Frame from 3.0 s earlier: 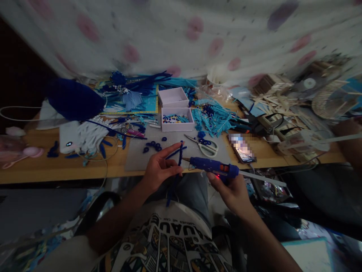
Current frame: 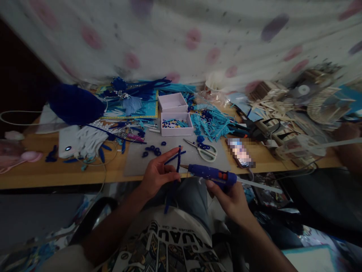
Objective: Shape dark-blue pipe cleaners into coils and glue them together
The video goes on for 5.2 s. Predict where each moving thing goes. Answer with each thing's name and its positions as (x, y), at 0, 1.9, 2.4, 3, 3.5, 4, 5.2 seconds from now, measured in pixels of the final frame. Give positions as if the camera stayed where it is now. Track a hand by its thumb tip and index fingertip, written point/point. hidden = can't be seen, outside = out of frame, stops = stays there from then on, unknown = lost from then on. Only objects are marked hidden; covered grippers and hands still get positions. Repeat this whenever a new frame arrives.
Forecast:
blue hot glue gun: (213, 174) (215, 172) (213, 171) (214, 174) (215, 174) (219, 170) (298, 153)
dark-blue pipe cleaner stem with antennae: (178, 166) (178, 166) (178, 165) (179, 166) (178, 166) (177, 163) (171, 161)
left hand: (182, 176)/(178, 148) (182, 176)/(179, 148) (183, 176)/(179, 147) (183, 175)/(179, 147) (183, 174)/(179, 147) (182, 173)/(177, 147) (174, 169)/(168, 147)
right hand: (205, 181)/(208, 189) (206, 179)/(205, 178) (206, 178)/(203, 175) (205, 179)/(208, 186) (207, 180)/(206, 186) (211, 176)/(208, 181) (283, 156)/(283, 158)

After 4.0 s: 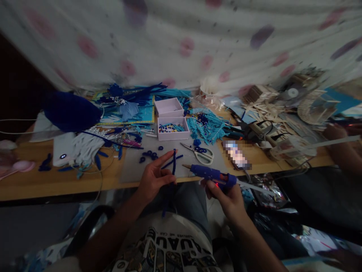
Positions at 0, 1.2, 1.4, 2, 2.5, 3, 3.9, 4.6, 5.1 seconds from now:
blue hot glue gun: (214, 175) (289, 154) (265, 154) (259, 152) stops
dark-blue pipe cleaner stem with antennae: (174, 168) (167, 166) (169, 168) (168, 165) (166, 165) (173, 163) (175, 165) stops
dark-blue glued coil cluster: (200, 150) (200, 150) (200, 150) (200, 150) (200, 148) (188, 154) (179, 161) stops
left hand: (178, 178)/(174, 152) (171, 174)/(165, 152) (173, 175)/(167, 153) (173, 171)/(167, 150) (171, 172)/(165, 149) (177, 173)/(172, 148) (180, 176)/(173, 149) (181, 177)/(174, 150) (183, 177)/(175, 150)
right hand: (207, 180)/(204, 185) (276, 157)/(276, 159) (259, 156)/(259, 158) (279, 169)/(282, 170) (197, 150)/(197, 147) (190, 155)/(190, 154) (179, 160)/(181, 163) (177, 160)/(180, 166) (177, 160)/(180, 166)

